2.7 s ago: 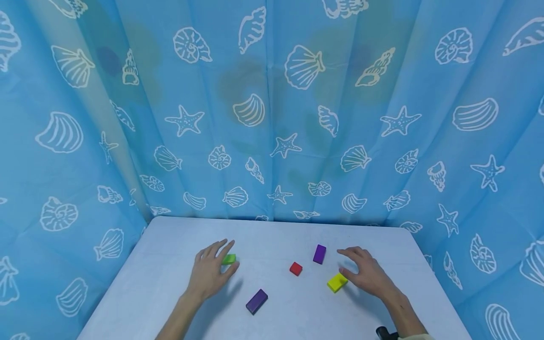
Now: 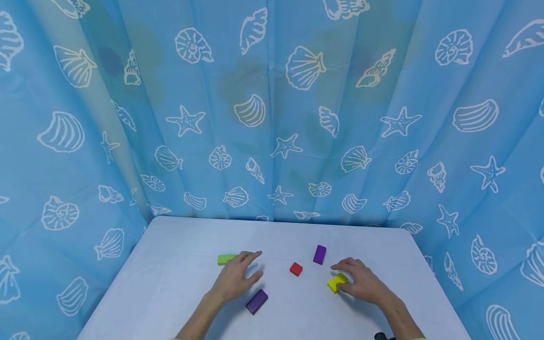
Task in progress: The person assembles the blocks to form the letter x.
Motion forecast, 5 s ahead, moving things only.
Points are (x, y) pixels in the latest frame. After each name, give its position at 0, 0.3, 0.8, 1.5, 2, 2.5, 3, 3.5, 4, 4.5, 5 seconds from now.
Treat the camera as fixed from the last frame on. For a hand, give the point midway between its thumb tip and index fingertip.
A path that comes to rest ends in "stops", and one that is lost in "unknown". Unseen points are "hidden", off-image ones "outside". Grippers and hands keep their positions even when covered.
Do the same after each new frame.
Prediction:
left hand: (267, 258) (269, 260) (273, 259) (281, 259) (285, 260) (289, 261) (292, 262) (293, 263) (296, 263) (299, 263) (301, 265)

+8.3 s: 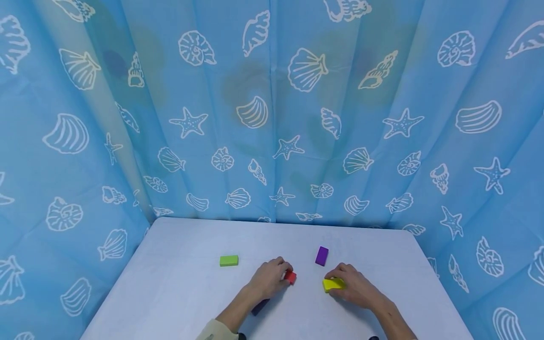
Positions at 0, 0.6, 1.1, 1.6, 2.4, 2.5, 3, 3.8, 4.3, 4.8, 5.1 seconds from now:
yellow block: (333, 284) (328, 285) (326, 284) (323, 285) (321, 285) (320, 285) (319, 285) (316, 285) (314, 286) stops
right hand: (329, 282) (324, 283) (321, 283) (318, 283) (316, 282) (316, 283) (314, 283) (312, 282) (310, 283) stops

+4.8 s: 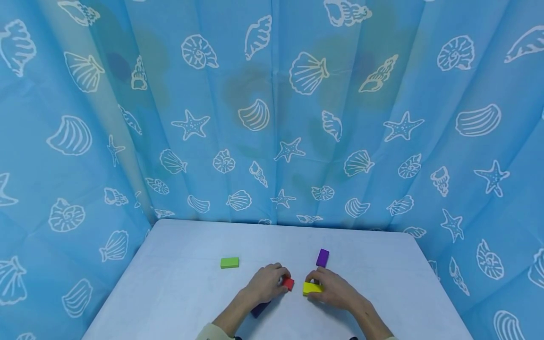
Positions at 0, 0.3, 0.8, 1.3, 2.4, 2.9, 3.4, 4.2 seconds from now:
yellow block: (313, 288) (312, 288) (311, 288) (309, 288) (305, 287) (304, 287) stops

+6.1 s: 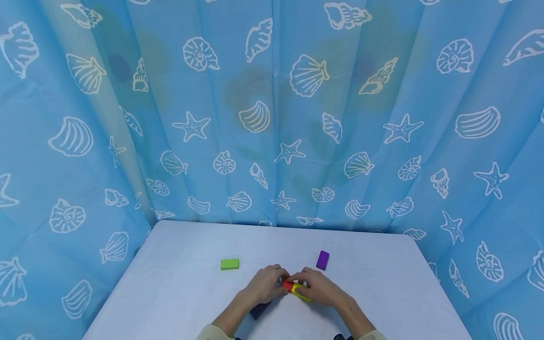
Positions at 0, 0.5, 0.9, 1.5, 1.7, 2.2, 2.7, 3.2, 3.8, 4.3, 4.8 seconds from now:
left hand: (293, 280) (293, 281) (293, 281) (293, 281) (293, 281) (293, 281) (288, 281) (284, 282) (275, 287) (273, 290) (272, 295)

